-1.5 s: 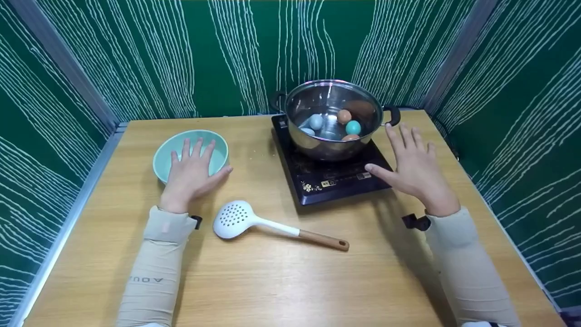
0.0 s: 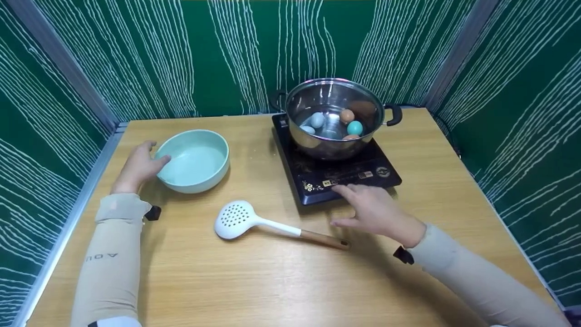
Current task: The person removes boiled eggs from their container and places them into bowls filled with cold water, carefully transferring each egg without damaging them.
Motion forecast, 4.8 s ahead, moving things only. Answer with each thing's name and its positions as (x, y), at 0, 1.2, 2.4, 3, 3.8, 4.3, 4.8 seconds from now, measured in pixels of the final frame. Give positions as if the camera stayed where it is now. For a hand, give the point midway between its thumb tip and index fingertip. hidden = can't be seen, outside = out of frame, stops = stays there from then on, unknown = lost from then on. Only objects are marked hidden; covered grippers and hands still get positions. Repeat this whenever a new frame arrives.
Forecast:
white slotted spoon with wooden handle: (271, 224) (270, 224) (268, 212) (272, 197) (301, 141) (331, 105) (353, 94)
mint green bowl: (192, 161) (192, 161) (192, 161) (192, 160) (200, 161) (211, 163) (220, 164)
left hand: (174, 146) (170, 156) (171, 154) (173, 155) (182, 156) (193, 157) (201, 158)
right hand: (343, 204) (332, 245) (325, 218) (331, 208) (361, 166) (386, 134) (406, 116)

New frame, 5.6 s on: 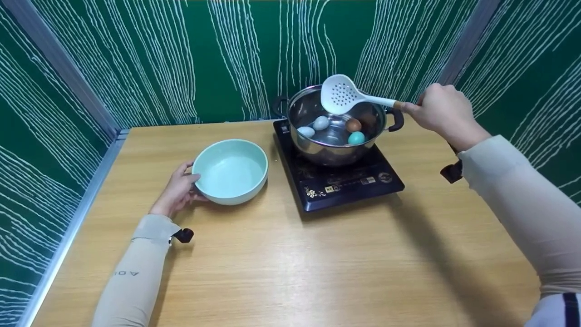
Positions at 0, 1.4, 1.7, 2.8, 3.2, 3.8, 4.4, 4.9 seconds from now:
white slotted spoon with wooden handle: (369, 98) (363, 111) (356, 117) (345, 130) (345, 127) (347, 118) (343, 107) (324, 105)
pale blue-grey egg: (320, 123) (320, 123) (313, 130) (306, 127) (307, 122) (309, 111) (302, 101) (282, 100)
right hand: (417, 114) (406, 115) (398, 120) (397, 127) (399, 127) (401, 119) (401, 108) (386, 105)

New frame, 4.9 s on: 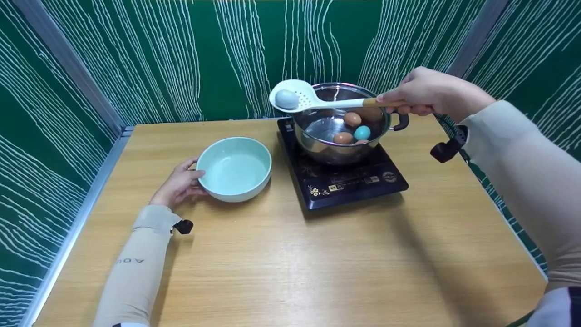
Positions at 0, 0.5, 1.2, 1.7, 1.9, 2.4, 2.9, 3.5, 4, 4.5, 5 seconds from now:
white slotted spoon with wooden handle: (330, 104) (304, 118) (286, 149) (280, 161) (279, 164) (276, 167) (271, 169) (275, 155) (281, 131) (295, 111) (314, 96)
pale blue-grey egg: (287, 99) (261, 117) (243, 151) (241, 165) (240, 169) (236, 178) (237, 185) (242, 184) stops
right hand: (392, 105) (367, 120) (344, 138) (338, 157) (334, 160) (326, 164) (320, 166) (325, 157) (336, 139) (354, 123) (374, 109)

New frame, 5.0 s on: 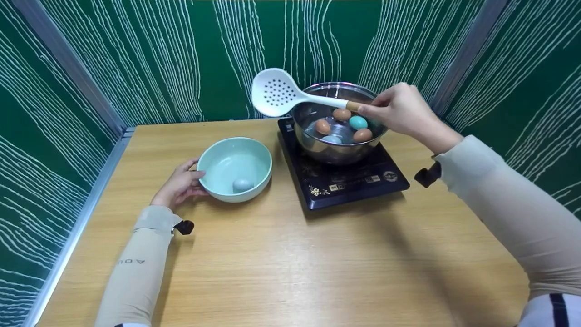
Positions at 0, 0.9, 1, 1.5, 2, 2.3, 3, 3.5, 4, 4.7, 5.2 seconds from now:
white slotted spoon with wooden handle: (314, 98) (363, 96) (365, 99) (370, 110) (363, 118) (354, 125) (350, 136) (350, 132) (355, 123) (352, 109) (332, 102)
brown egg: (322, 126) (322, 126) (322, 126) (322, 126) (322, 126) (305, 133) (306, 134) (307, 123) (313, 113) (312, 100) (287, 98)
right hand: (373, 111) (421, 107) (423, 108) (422, 119) (411, 125) (400, 129) (404, 131) (406, 132) (408, 126) (410, 111) (392, 103)

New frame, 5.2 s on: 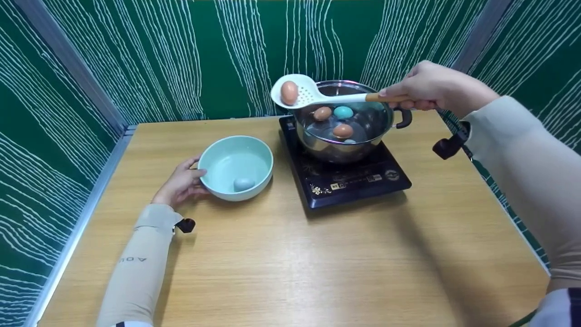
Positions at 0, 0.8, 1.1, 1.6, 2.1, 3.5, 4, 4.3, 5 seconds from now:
white slotted spoon with wooden handle: (333, 99) (293, 132) (286, 144) (283, 159) (279, 168) (273, 162) (279, 147) (284, 133) (307, 104)
brown egg: (289, 93) (253, 129) (249, 142) (245, 159) (236, 174) (233, 187) (241, 182) stops
right hand: (393, 100) (353, 132) (346, 143) (339, 157) (331, 166) (324, 162) (332, 151) (340, 140) (365, 113)

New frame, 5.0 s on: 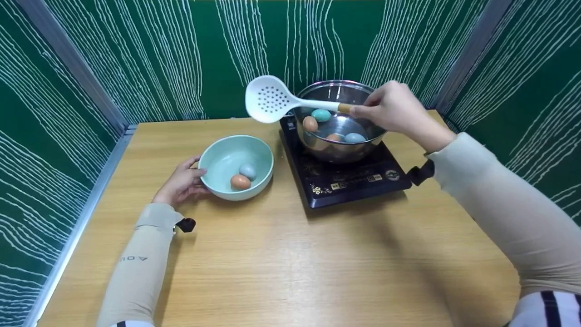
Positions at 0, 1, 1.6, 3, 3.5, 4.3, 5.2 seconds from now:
white slotted spoon with wooden handle: (308, 103) (358, 89) (371, 101) (349, 125) (349, 128) (367, 106) (372, 121)
turquoise egg: (320, 114) (320, 114) (320, 114) (304, 121) (316, 127) hidden (335, 125)
right hand: (366, 112) (415, 99) (426, 109) (395, 126) (402, 127) (415, 113) (426, 113)

